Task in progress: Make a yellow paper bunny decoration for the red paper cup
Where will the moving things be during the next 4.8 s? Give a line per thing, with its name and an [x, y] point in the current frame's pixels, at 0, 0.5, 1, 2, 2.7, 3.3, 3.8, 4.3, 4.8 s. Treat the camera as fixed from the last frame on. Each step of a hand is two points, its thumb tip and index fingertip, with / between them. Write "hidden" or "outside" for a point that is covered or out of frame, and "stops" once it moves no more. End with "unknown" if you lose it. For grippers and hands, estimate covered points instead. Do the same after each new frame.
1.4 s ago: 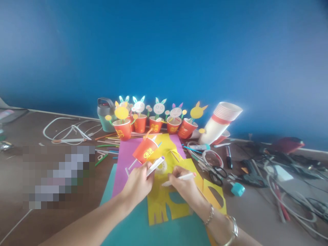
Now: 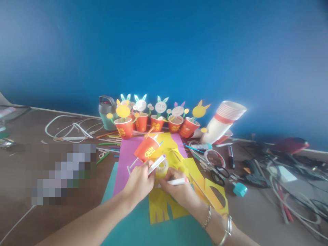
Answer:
white marker with pink end: [173, 182] [173, 183] [174, 182] [174, 183] [173, 182] [173, 182] [181, 176] [178, 177] [177, 179]
right hand: [160, 180]/[169, 184] [161, 182]/[169, 185] [161, 180]/[169, 184] [161, 180]/[169, 184] [161, 180]/[169, 184] [161, 180]/[168, 184] [169, 173]/[176, 176] [166, 174]/[174, 180] [165, 176]/[172, 181]

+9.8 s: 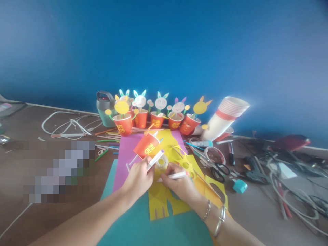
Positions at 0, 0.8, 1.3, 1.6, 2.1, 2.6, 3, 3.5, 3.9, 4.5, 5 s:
white marker with pink end: [173, 176] [173, 177] [172, 176] [172, 177] [173, 175] [171, 178] [174, 173] [186, 169] [182, 176] [183, 171] [190, 165]
right hand: [162, 175]/[169, 179] [161, 175]/[167, 179] [160, 174]/[168, 178] [160, 177]/[167, 179] [160, 173]/[167, 177] [159, 178]/[167, 180] [161, 171]/[169, 176] [174, 160]/[178, 169] [169, 173]/[178, 178] [171, 165]/[180, 173] [174, 163]/[181, 170]

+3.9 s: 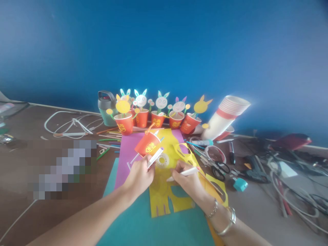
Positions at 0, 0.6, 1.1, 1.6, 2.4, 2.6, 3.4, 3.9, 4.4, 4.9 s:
white marker with pink end: [183, 174] [184, 169] [190, 164] [180, 172] [181, 174] [182, 174] [172, 176] [171, 177] [190, 160] [185, 178]
right hand: [170, 171]/[179, 176] [172, 163]/[181, 171] [174, 161]/[182, 168] [168, 168]/[177, 174] [170, 173]/[178, 177] [171, 172]/[178, 176] [160, 174]/[167, 178] [159, 175]/[166, 178] [178, 153]/[182, 163] [172, 175]/[179, 181]

